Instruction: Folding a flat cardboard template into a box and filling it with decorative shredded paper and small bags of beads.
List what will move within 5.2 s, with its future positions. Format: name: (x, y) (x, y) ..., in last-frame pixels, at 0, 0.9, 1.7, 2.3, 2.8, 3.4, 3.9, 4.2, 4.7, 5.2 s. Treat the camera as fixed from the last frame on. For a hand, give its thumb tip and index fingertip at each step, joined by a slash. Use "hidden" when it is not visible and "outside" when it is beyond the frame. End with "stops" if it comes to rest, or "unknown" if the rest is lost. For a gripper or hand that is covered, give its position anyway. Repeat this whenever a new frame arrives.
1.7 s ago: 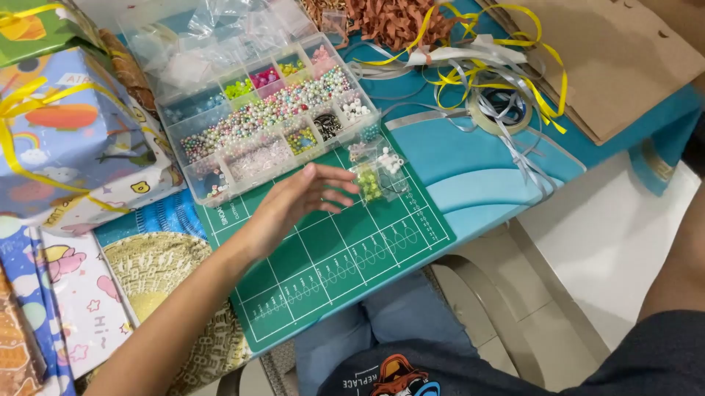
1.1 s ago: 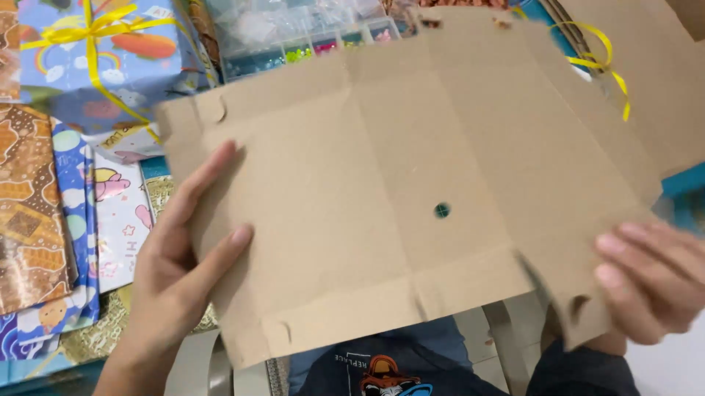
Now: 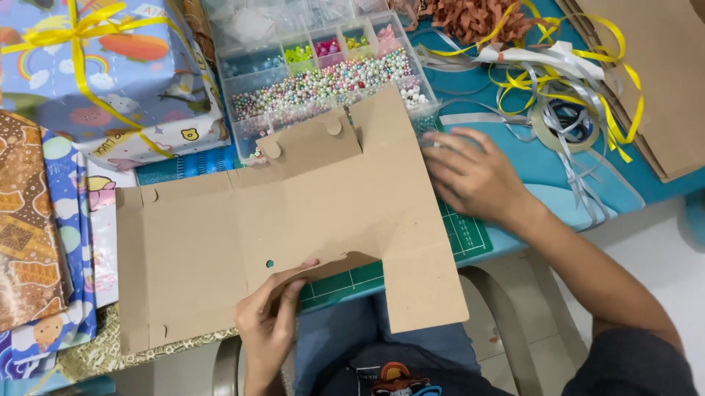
brown cardboard box template: (297, 225) (279, 234) (290, 231) (289, 238) (291, 238) (289, 242) (306, 236) (321, 230) stops
left hand: (298, 280)/(310, 270) (326, 269)/(315, 262) (385, 271)/(374, 225) (396, 278)/(381, 232) (398, 279)/(383, 233) (406, 287)/(378, 233) (326, 279)/(329, 276) (337, 272)/(326, 261) (325, 313)/(306, 280) (270, 301)/(255, 280)
right hand: (432, 173)/(422, 163) (469, 281)/(433, 215) (432, 218)/(441, 198) (417, 232)/(414, 205) (400, 347)/(417, 259) (369, 239)/(362, 183) (397, 252)/(384, 212) (417, 250)/(398, 217) (345, 305)/(323, 252) (349, 336)/(311, 286)

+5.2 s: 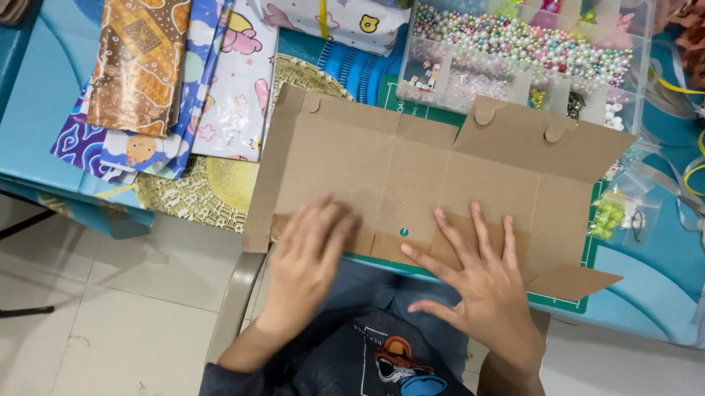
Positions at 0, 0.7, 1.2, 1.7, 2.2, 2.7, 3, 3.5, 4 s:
brown cardboard box template: (427, 192) (427, 192) (441, 191) (442, 192) (445, 191) (443, 195) (441, 196) (444, 196) (448, 199)
left hand: (357, 238)/(357, 211) (292, 220)/(255, 183) (277, 222)/(289, 192) (334, 203)/(317, 158) (315, 137)/(329, 91) (341, 226)/(346, 133) (379, 249)/(383, 139) (395, 259)/(413, 116) (402, 251)/(427, 157)
right hand: (408, 310)/(402, 246) (405, 314)/(399, 252) (405, 304)/(399, 248) (403, 310)/(398, 249) (403, 312)/(398, 249) (403, 309)/(398, 249) (404, 313)/(398, 250) (403, 310)/(399, 250) (390, 271)/(431, 207)

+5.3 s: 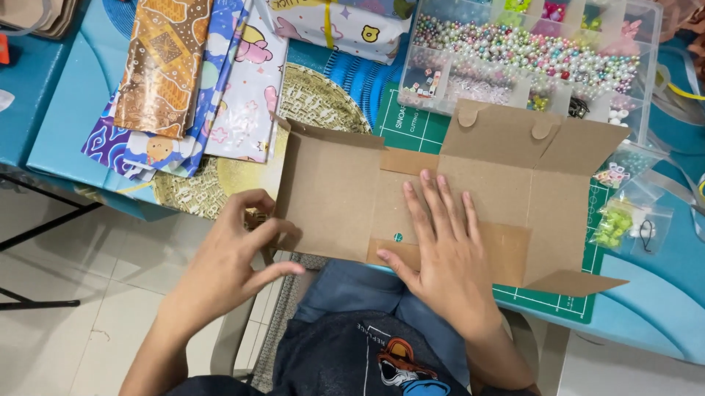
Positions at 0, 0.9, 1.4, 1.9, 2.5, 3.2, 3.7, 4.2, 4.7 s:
brown cardboard box template: (435, 200) (435, 201) (438, 203) (438, 201) (441, 201) (435, 204) (448, 204) (453, 199) (469, 203)
left hand: (296, 266)/(288, 231) (302, 275)/(276, 266) (294, 228)/(275, 214) (291, 244)/(260, 253) (306, 247)/(304, 227) (296, 242)/(298, 234) (320, 243)/(293, 207) (321, 239)/(299, 195) (352, 248)/(333, 201)
right hand: (378, 250)/(405, 183) (377, 249)/(406, 184) (378, 250)/(406, 185) (378, 252)/(407, 186) (378, 251)/(408, 186) (378, 250)/(406, 186) (380, 252)/(406, 187) (362, 230)/(395, 175) (371, 235)/(390, 192)

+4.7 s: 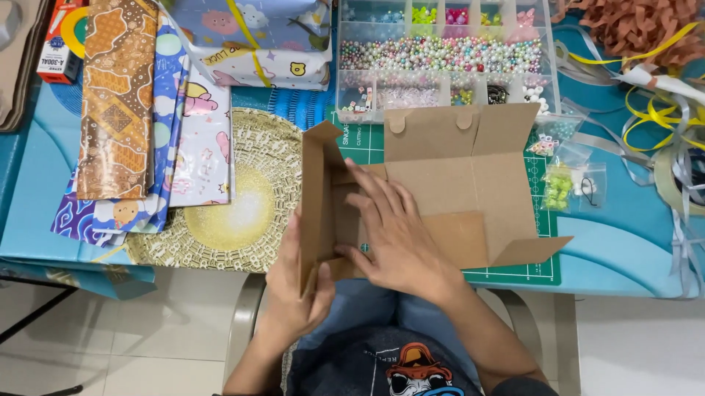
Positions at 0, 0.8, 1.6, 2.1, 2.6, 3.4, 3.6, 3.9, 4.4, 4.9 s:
brown cardboard box template: (419, 198) (408, 199) (422, 200) (388, 213) (383, 214) (377, 214) (376, 212) (374, 215) (372, 225) (370, 220)
left hand: (323, 264)/(292, 224) (305, 282)/(309, 274) (351, 280)/(356, 251) (297, 269)/(256, 251) (448, 310)/(461, 268) (477, 288)/(496, 257) (477, 279)/(497, 256) (480, 281)/(495, 260) (484, 282)/(494, 256) (476, 267)/(485, 256)
right hand: (340, 248)/(347, 204) (337, 240)/(347, 199) (354, 239)/(353, 206) (352, 235)/(340, 191) (504, 285)/(510, 280) (507, 260)/(499, 236) (507, 177)/(506, 147) (503, 149)/(518, 126) (517, 192)/(501, 169) (458, 252)/(472, 171)

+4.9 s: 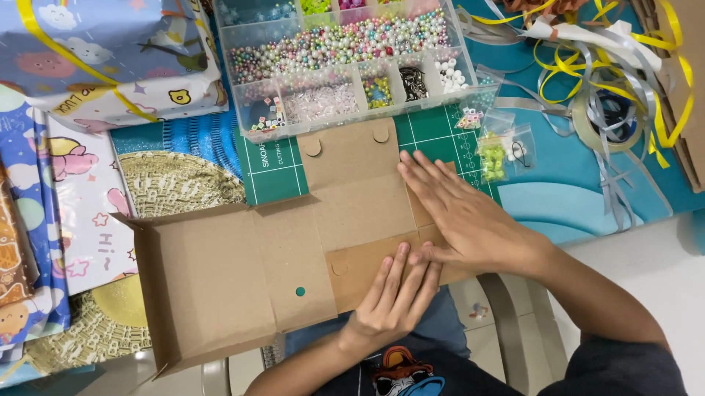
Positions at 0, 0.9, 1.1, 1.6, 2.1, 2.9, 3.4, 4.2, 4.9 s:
brown cardboard box template: (311, 247) (313, 260) (316, 259) (316, 259) (313, 260) (319, 260) (320, 259) (289, 268) (331, 252)
left hand: (429, 267)/(435, 254) (432, 286)/(441, 254) (441, 286)/(421, 250) (438, 288)/(416, 235) (446, 282)/(424, 236) (459, 286)/(452, 248) (420, 241)/(403, 207) (404, 327)/(405, 307) (333, 290)/(341, 250)
right hand: (408, 255)/(402, 169) (415, 166)/(384, 177) (383, 212)/(373, 209) (396, 206)/(380, 161) (453, 233)/(447, 196) (467, 232)/(463, 195) (463, 231)/(468, 190) (365, 261)/(361, 198) (379, 247)/(390, 174)

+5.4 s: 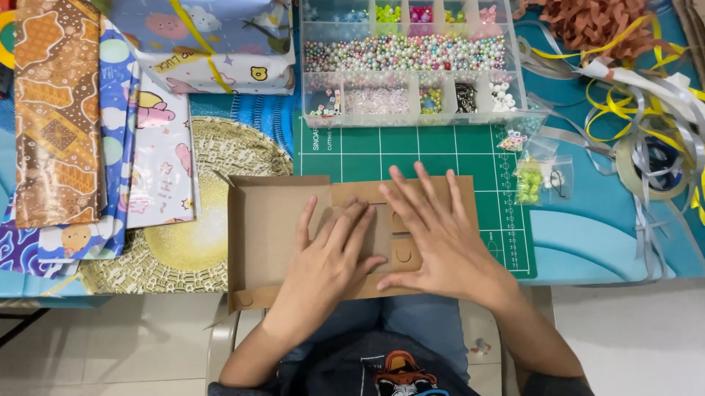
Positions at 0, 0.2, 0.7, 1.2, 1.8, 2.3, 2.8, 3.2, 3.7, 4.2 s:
left hand: (387, 257)/(371, 208) (369, 290)/(350, 228) (287, 304)/(255, 183) (287, 294)/(243, 206) (279, 278)/(212, 195) (221, 290)/(196, 251) (278, 275)/(240, 198) (228, 238)/(201, 204) (246, 246)/(218, 187) (278, 302)/(213, 195)
right hand: (375, 289)/(380, 189) (373, 286)/(367, 196) (371, 285)/(366, 195) (373, 283)/(365, 196) (315, 296)/(270, 252) (315, 296)/(271, 251) (314, 296)/(271, 252) (315, 295)/(271, 251) (312, 295)/(268, 250) (289, 312)/(256, 248)

